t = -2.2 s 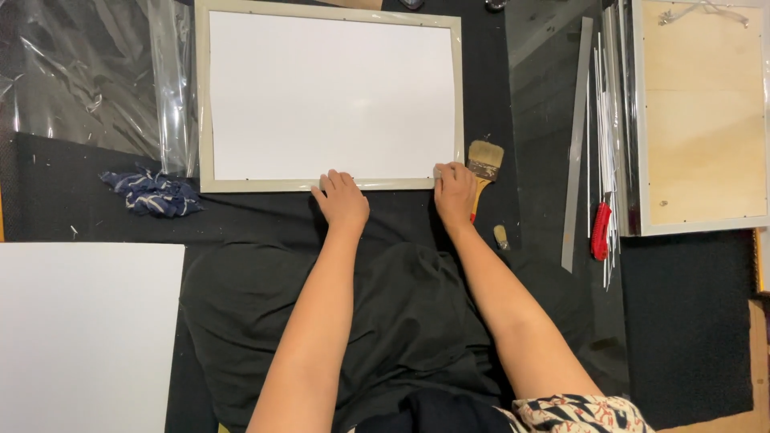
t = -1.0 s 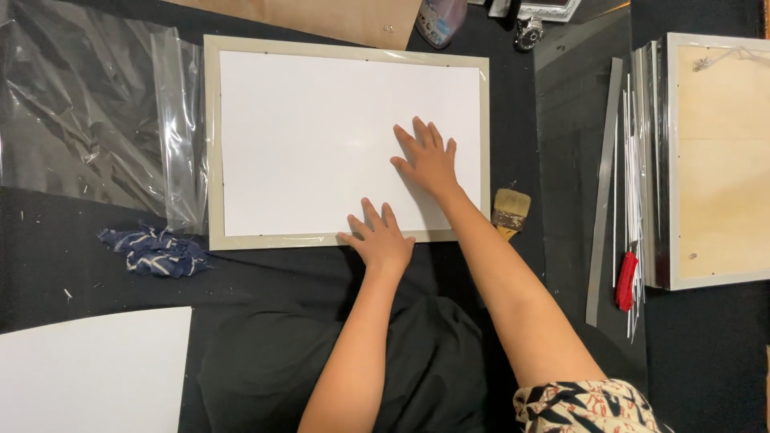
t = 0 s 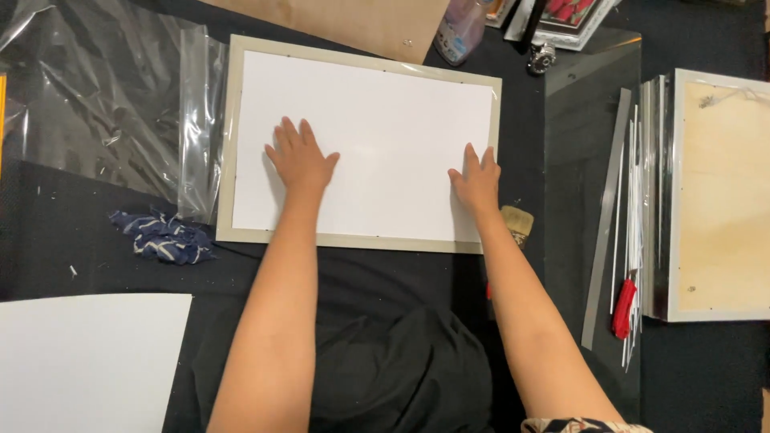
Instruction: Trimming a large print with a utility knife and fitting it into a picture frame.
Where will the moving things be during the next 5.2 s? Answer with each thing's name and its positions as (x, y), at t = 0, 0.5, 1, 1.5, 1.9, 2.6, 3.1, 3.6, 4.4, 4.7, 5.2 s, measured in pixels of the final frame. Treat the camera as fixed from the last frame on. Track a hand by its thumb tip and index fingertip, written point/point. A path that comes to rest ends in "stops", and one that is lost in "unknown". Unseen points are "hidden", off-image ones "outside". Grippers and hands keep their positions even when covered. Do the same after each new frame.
large print with white back: (365, 149) (360, 150) (363, 143) (369, 158) (366, 154) (364, 157) (364, 153) (365, 150) (405, 162) (390, 199) (381, 230)
left hand: (334, 154)/(302, 125) (305, 156)/(275, 131) (354, 168)/(330, 149) (367, 246)/(348, 244) (386, 296)/(365, 252) (363, 283)/(363, 250) (360, 283)/(364, 248) (362, 286)/(365, 246) (371, 253)/(355, 231) (273, 258)/(231, 267) (338, 264)/(319, 280)
right hand: (452, 171)/(471, 148) (472, 165)/(493, 151) (477, 195)/(485, 187) (504, 194)/(503, 193) (484, 204)/(486, 202) (471, 221)/(480, 218) (476, 209)/(480, 212) (479, 202)/(480, 204) (553, 209)/(549, 206) (492, 261)/(494, 258) (497, 292)/(499, 277)

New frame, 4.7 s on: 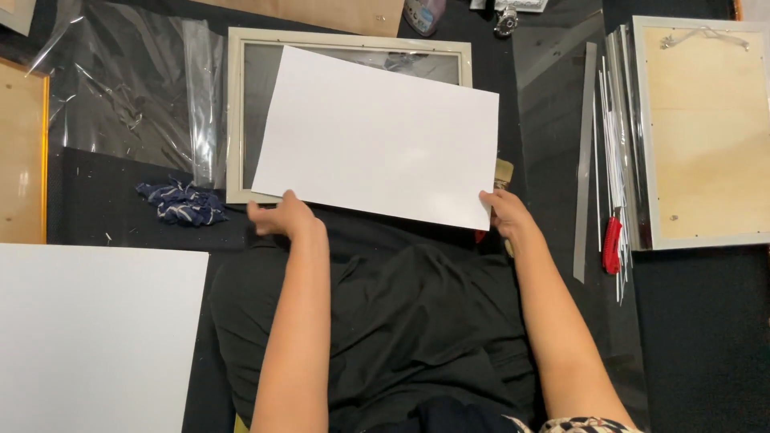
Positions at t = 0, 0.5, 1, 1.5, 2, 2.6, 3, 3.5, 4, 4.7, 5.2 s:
large print with white back: (379, 140) (373, 163) (375, 152) (372, 114) (329, 139) (325, 123) (329, 120) (362, 119) (498, 157) (500, 140) (577, 135)
left hand: (287, 192)/(255, 204) (340, 190)/(330, 220) (375, 196)/(362, 170) (362, 170)/(374, 155) (332, 159)/(344, 151) (292, 197)/(315, 182) (312, 161)/(340, 146) (342, 163)/(365, 165) (418, 161)/(409, 108) (495, 151)/(463, 130) (577, 144)/(536, 132)
right hand: (480, 191)/(483, 193) (481, 206)/(483, 197) (490, 112)/(498, 109) (486, 76)/(447, 84) (377, 160)/(382, 128) (380, 155)/(395, 114) (399, 145)/(403, 129) (426, 131)/(433, 129) (501, 178)/(493, 186) (555, 201)/(533, 189) (634, 178)/(611, 187)

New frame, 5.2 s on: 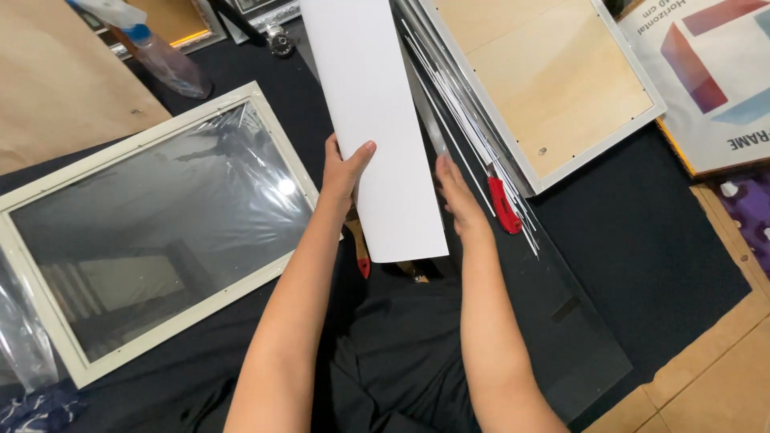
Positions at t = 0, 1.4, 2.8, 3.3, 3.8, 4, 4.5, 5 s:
large print with white back: (379, 120) (365, 128) (376, 143) (376, 145) stops
long metal ruler: (436, 130) (436, 130) (437, 143) (437, 145) (409, 139) (404, 141) (405, 145) (409, 154)
left hand: (376, 136)/(345, 130) (404, 147)/(388, 103) (406, 158)/(394, 122) (404, 162)/(394, 124) (394, 150)/(391, 126) (392, 151)/(389, 124) (408, 153)/(393, 121) (412, 160)/(395, 119)
right hand: (442, 152)/(444, 156) (415, 172)/(409, 160) (448, 184)/(464, 177) (456, 177)/(460, 168) (419, 181)/(429, 165) (416, 188)/(424, 171) (419, 191)/(429, 174) (455, 263)/(460, 239)

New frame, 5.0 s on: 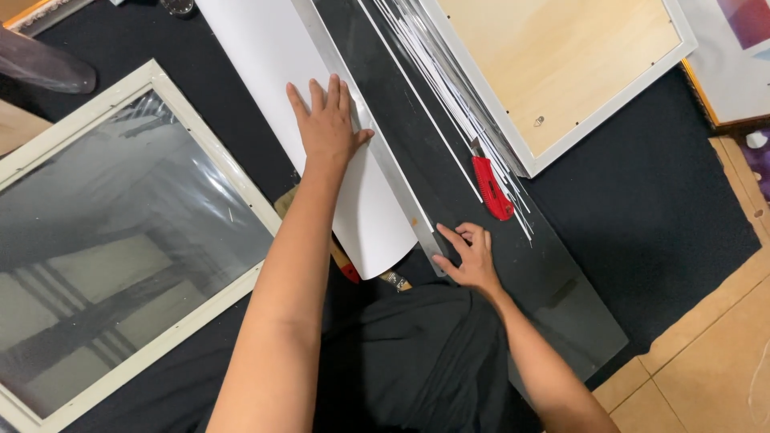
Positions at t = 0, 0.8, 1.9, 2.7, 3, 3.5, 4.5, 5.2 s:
left hand: (372, 132)/(342, 80) (377, 138)/(346, 82) (367, 159)/(335, 88) (373, 146)/(340, 84) stops

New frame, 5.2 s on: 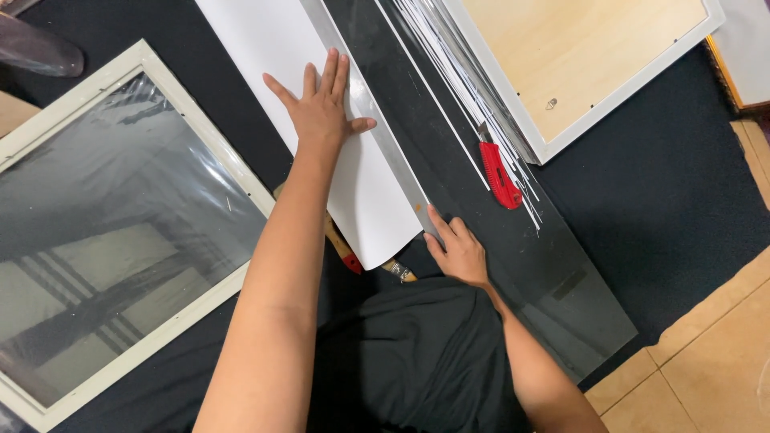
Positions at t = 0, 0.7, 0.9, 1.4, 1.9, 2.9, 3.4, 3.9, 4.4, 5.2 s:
large print with white back: (315, 114) (317, 114) (317, 114) (317, 114) (318, 115) (315, 112) (310, 103) (317, 98) stops
long metal ruler: (369, 114) (371, 114) (372, 115) (372, 115) (372, 116) (366, 112) (357, 92) (354, 77) stops
red utility knife: (499, 174) (499, 174) (499, 174) (499, 174) (499, 174) (499, 174) (492, 150) outside outside outside
left hand: (377, 122)/(343, 54) (377, 122)/(343, 54) (377, 121)/(344, 53) (378, 122)/(344, 54) (378, 122)/(345, 53) (374, 121)/(338, 51) (364, 115)/(339, 46) (368, 107)/(334, 36) stops
right hand: (430, 239)/(430, 208) (431, 239)/(434, 213) (432, 238)/(437, 217) (433, 239)/(435, 221) (432, 241)/(436, 221) (424, 237)/(432, 219) (482, 145)/(490, 134) outside outside outside

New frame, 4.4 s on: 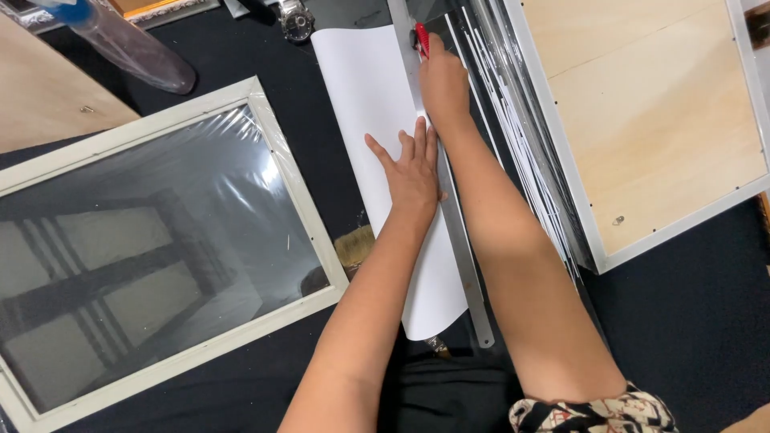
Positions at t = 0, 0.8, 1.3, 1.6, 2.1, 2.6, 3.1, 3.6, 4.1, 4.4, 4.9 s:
red utility knife: (425, 46) (431, 76) (439, 111) (444, 137) (459, 115) (428, 49) (438, 90) (451, 153) (456, 174) (462, 194) (470, 225)
left hand: (443, 194)/(430, 128) (442, 193)/(428, 130) (433, 181)/(428, 127) (429, 182)/(428, 128) (440, 194)/(430, 131) (445, 197)/(429, 131) (445, 195)/(430, 131) (424, 172)/(433, 133) (434, 195)/(432, 134) stops
right hand: (428, 60)/(429, 38) (433, 90)/(437, 69) (440, 125)/(443, 105) (448, 150)/(452, 130) (457, 129)/(464, 110) (430, 61)/(432, 41) (440, 106)/(442, 86) (454, 165)/(457, 145) (459, 188)/(461, 166) (463, 206)/(466, 186) (472, 236)/(474, 217)

